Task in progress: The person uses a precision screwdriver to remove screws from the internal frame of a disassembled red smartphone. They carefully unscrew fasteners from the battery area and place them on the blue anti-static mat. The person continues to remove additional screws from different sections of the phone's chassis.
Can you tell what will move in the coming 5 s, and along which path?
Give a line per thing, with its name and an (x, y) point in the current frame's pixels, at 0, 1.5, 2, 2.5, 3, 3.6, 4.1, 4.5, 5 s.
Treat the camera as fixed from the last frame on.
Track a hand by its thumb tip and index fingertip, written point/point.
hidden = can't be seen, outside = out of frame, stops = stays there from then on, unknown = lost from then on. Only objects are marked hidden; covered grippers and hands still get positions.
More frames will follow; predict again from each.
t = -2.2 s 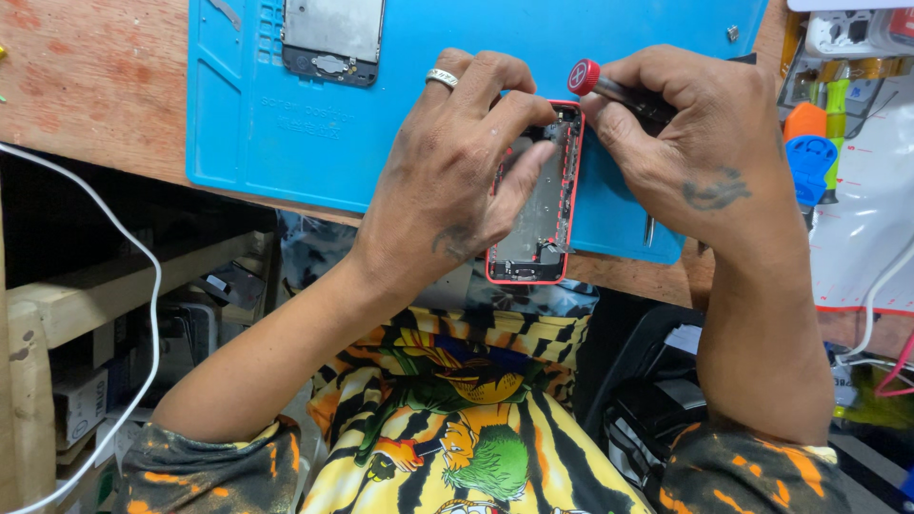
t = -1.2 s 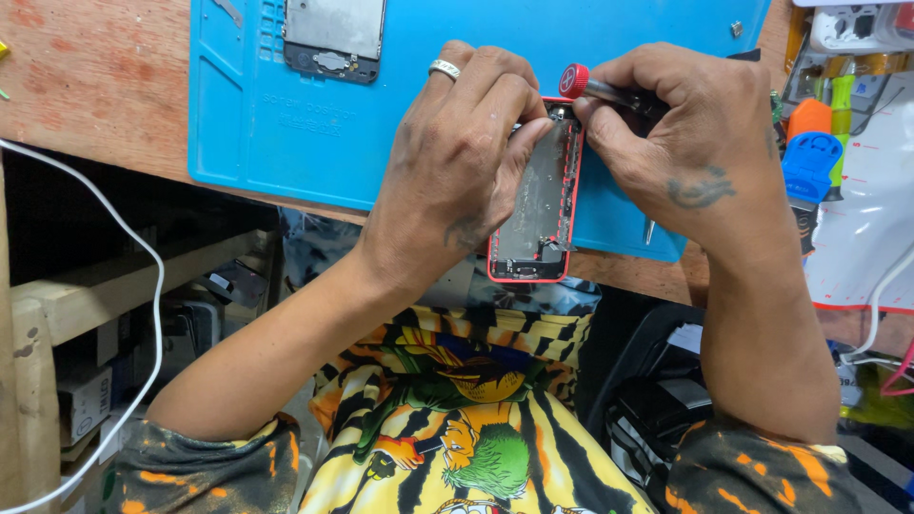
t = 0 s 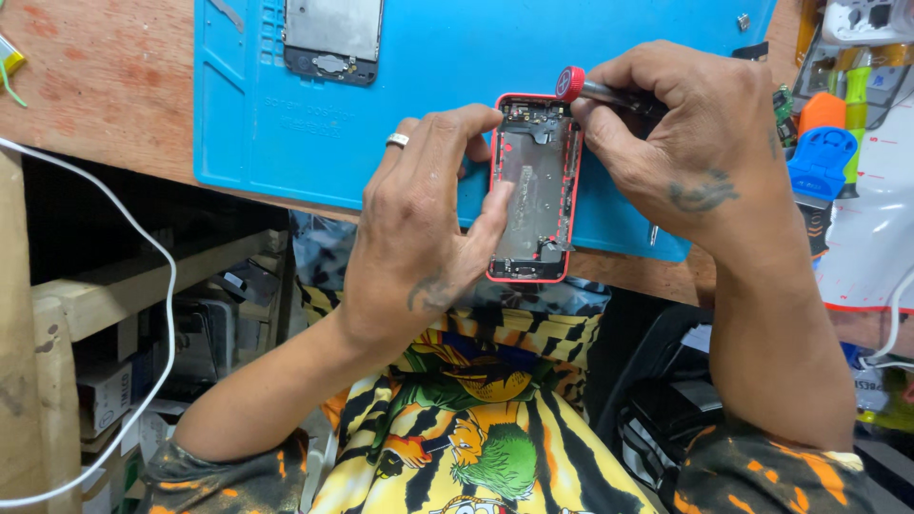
red smartphone chassis: (534, 188) (520, 188) (521, 177) (524, 177) (520, 168) (501, 171) (499, 176) (502, 140) (489, 182)
red-capped precision screwdriver: (620, 99) (629, 113) (621, 101) (623, 94) (630, 95) (624, 110) (612, 116) (641, 95) outside
left hand: (504, 184)/(488, 123) (482, 162)/(460, 120) (495, 182)/(457, 126) (494, 194)/(482, 150) (478, 163)/(474, 133) (466, 124)/(473, 114) (471, 123)/(480, 113) (456, 265)/(408, 102) (474, 235)/(433, 183)
right hand: (588, 99)/(592, 78) (591, 140)/(609, 100) (597, 120)/(597, 89) (594, 112)/(595, 85) (593, 118)/(598, 88) (580, 126)/(586, 108) (584, 136)/(580, 72) (614, 96)/(584, 38) (724, 30)/(689, 31)

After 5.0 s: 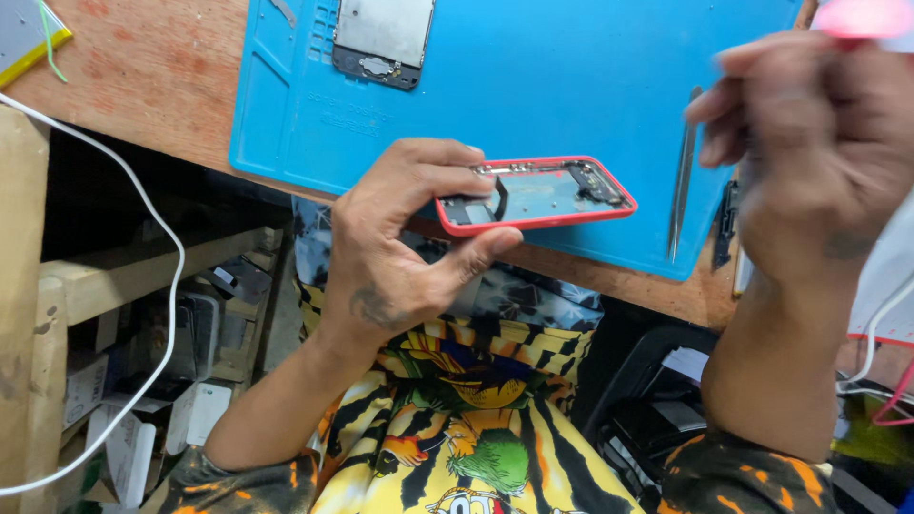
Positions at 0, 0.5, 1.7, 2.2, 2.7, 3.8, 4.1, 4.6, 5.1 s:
red smartphone chassis: (536, 196) (529, 205) (528, 209) (526, 209) (527, 209) (526, 210) (528, 213) (525, 211) (519, 212)
red-capped precision screwdriver: (843, 57) (655, 246) (598, 236) (596, 236) (595, 236) (590, 241) (590, 250) (586, 246) (588, 243)
left hand: (517, 243)/(482, 191) (518, 261)/(490, 200) (508, 255)/(485, 205) (507, 257)/(483, 207) stops
right hand: (768, 82)/(732, 79) (622, 246)/(707, 250) (587, 234)/(618, 237) (587, 235)/(618, 239) (582, 231)/(608, 241) (573, 240)/(589, 244) (561, 236)/(585, 252) (548, 238)/(582, 227) (571, 234)/(591, 217)

